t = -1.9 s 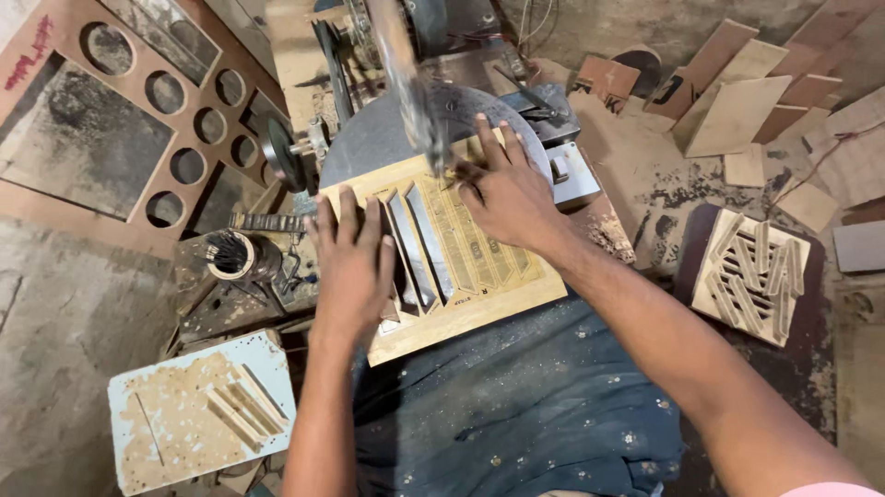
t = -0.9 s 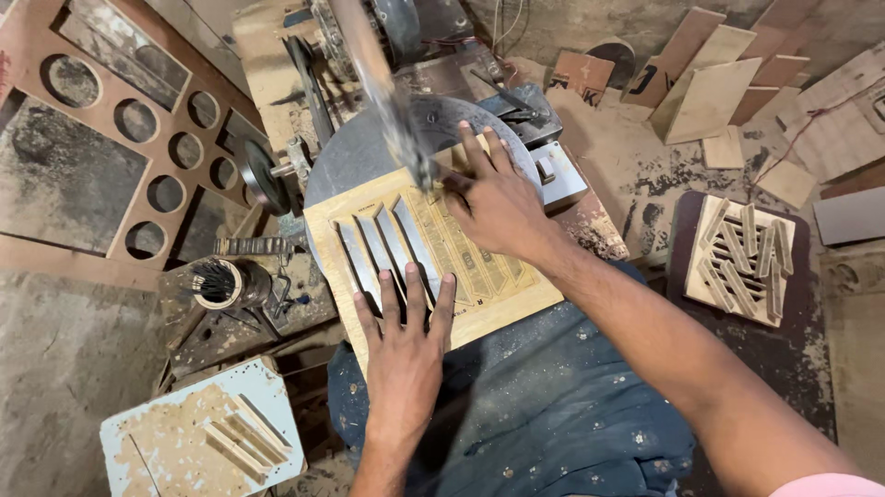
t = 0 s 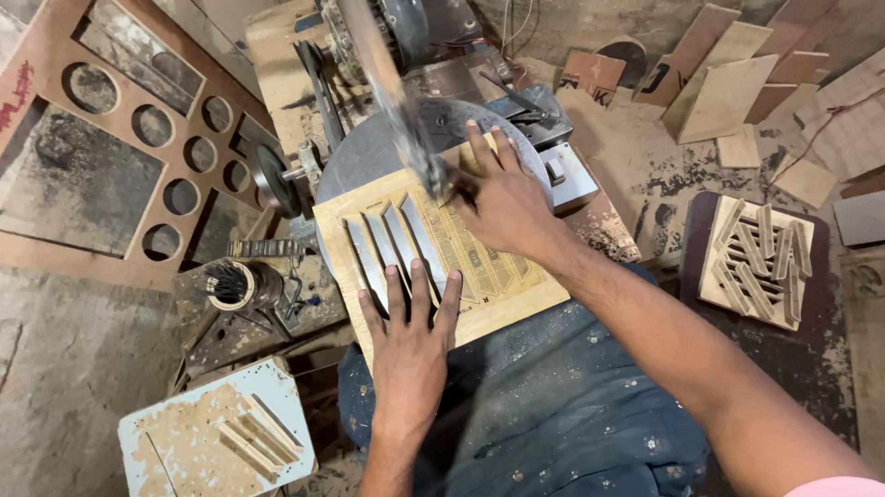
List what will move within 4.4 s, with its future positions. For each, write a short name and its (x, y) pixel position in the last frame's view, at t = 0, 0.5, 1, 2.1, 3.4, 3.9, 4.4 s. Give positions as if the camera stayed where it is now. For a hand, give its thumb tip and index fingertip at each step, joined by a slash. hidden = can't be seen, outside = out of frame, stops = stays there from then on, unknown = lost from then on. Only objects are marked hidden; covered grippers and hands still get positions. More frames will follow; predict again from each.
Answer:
slotted plywood panel with yellow template: (440, 251) (438, 251) (434, 249) (434, 238) (434, 224) (427, 217) (421, 231)
left hand: (426, 327)/(453, 273) (434, 320)/(450, 268) (416, 324)/(448, 267) (469, 354)/(447, 253) (480, 310)/(445, 241) (478, 301)/(444, 238) (473, 311)/(440, 249)
right hand: (453, 199)/(448, 169) (462, 199)/(435, 165) (447, 192)/(433, 155) (454, 190)/(438, 157) (462, 196)/(447, 137) (477, 173)/(479, 100) (546, 153)/(548, 138)

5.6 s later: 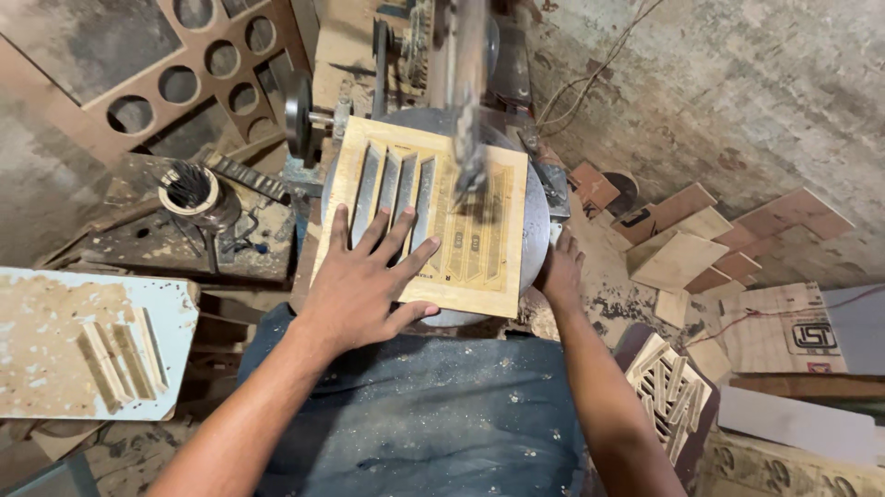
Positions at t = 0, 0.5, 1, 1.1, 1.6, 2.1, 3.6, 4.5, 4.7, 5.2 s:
slotted plywood panel with yellow template: (423, 215) (427, 213) (430, 215) (433, 222) (448, 229) (425, 237) (444, 228) (430, 232) stops
narrow plywood offcut strip: hidden hidden hidden (439, 213) (446, 202) (493, 423) (112, 367) stops
scroll saw upper arm with blade clamp: (469, 90) (469, 90) (469, 90) (469, 90) (469, 90) (469, 90) (492, 128) (495, 109) (496, 103) (487, 75)
left hand: (433, 308)/(433, 238) (434, 304)/(432, 236) (428, 309)/(433, 249) (430, 316)/(433, 254) (427, 280)/(444, 239) (395, 340)/(414, 281) (483, 225)/(471, 178) (482, 203)/(476, 206) (465, 197)/(467, 197) (351, 250)/(325, 228)
right hand: (525, 259)/(541, 225) outside unknown

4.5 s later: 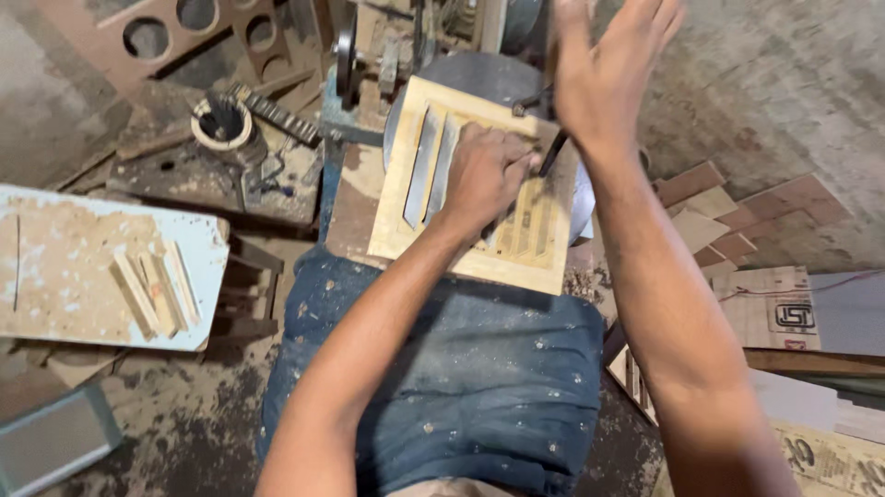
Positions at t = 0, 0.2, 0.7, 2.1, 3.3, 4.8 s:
slotted plywood panel with yellow template: (477, 184) (478, 184) (479, 183) (624, 120) (474, 175) (458, 182)
scroll saw upper arm with blade clamp: (577, 58) (580, 52) (583, 19) (583, 19) (583, 19) (561, 49)
left hand: (533, 158)/(524, 160) (514, 150)/(515, 151) (402, 195)/(375, 171) (552, 161)/(552, 150) (409, 208)/(376, 157) (524, 162)/(516, 143)

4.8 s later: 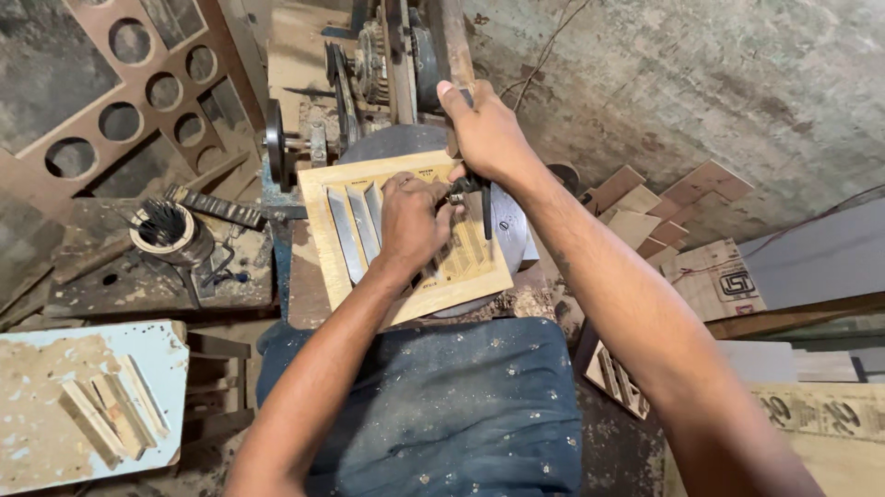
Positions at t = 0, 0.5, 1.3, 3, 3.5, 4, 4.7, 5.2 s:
slotted plywood panel with yellow template: (404, 237) (399, 234) (398, 245) (384, 217) (382, 223) (379, 232) (391, 224) (394, 229)
scroll saw upper arm with blade clamp: (466, 110) (448, 125) (456, 124) (471, 149) stops
left hand: (459, 208)/(448, 193) (440, 216)/(437, 193) (437, 218)/(430, 210) (401, 201)/(395, 178) (380, 207)/(379, 191) (376, 210)/(375, 190) (420, 210)/(412, 174) (419, 210)/(417, 171)
right hand: (451, 93)/(465, 108) (433, 109)/(450, 125) (452, 185)/(482, 127) outside unknown

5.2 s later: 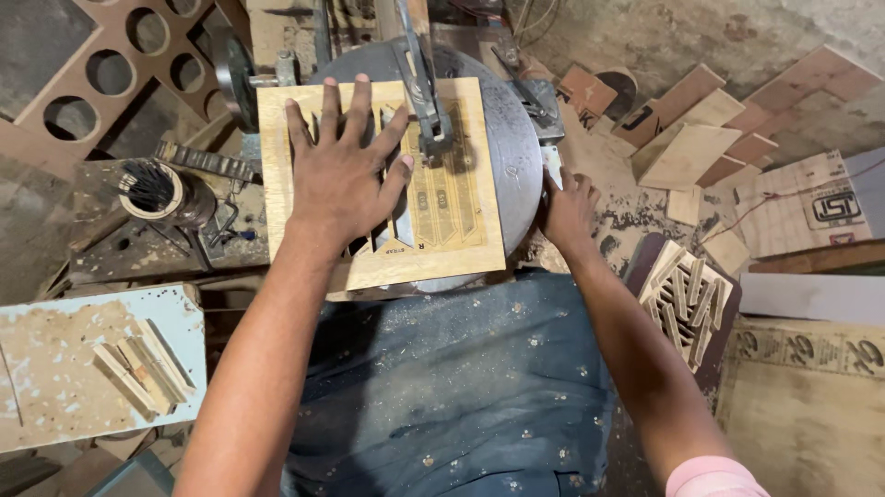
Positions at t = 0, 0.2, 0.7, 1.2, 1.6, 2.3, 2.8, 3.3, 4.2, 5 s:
slotted plywood panel with yellow template: (379, 184) (381, 183) (380, 178) (374, 165) (375, 158) (375, 162) (377, 165) (380, 170) stops
left hand: (405, 157)/(402, 106) (406, 157)/(406, 106) (410, 157)/(412, 104) (417, 155)/(425, 108) (418, 154)/(431, 106) (417, 154)/(426, 102) (416, 151)/(421, 98) (412, 149)/(409, 91) (406, 151)/(395, 91) (398, 154)/(385, 94)
right hand: (542, 206)/(539, 156) (540, 200)/(538, 165) (467, 197)/(459, 141) (447, 220)/(462, 155) (448, 223)/(464, 158) (451, 221)/(466, 159) (459, 214)/(466, 148) (467, 197)/(461, 144) (466, 189)/(459, 152) (458, 186)/(446, 144)

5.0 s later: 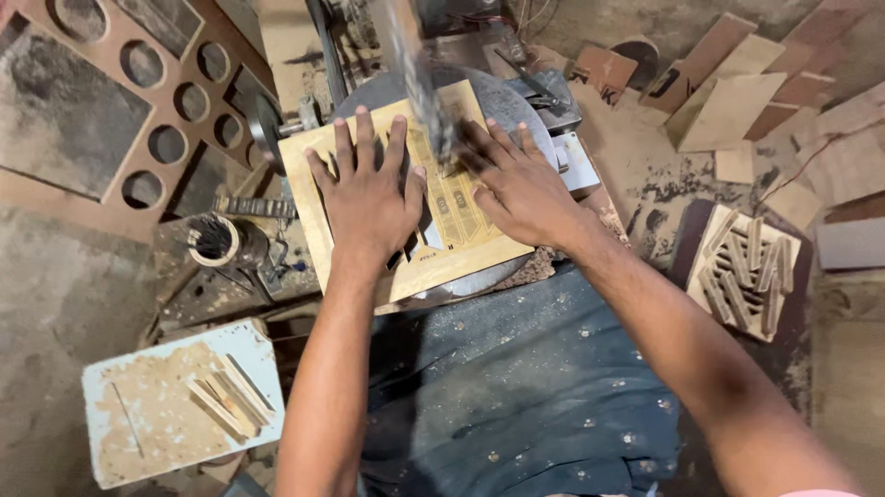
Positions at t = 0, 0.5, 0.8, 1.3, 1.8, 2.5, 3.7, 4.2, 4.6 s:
slotted plywood panel with yellow template: (404, 191) (400, 186) (400, 189) (405, 184) (405, 182) (401, 178) (401, 171) stops
left hand: (418, 170)/(397, 118) (414, 166)/(396, 114) (417, 164)/(398, 114) (418, 159)/(400, 106) (416, 156)/(400, 105) (412, 151)/(397, 101) (412, 141)/(395, 89) (413, 139)/(395, 84) (413, 135)/(394, 80)
right hand: (479, 190)/(461, 152) (473, 187)/(456, 148) (474, 185)/(458, 150) (475, 180)/(471, 147) (474, 178)/(465, 149) (472, 176)/(468, 149) (471, 168)/(464, 136) (470, 163)/(469, 148) (475, 162)/(460, 124)

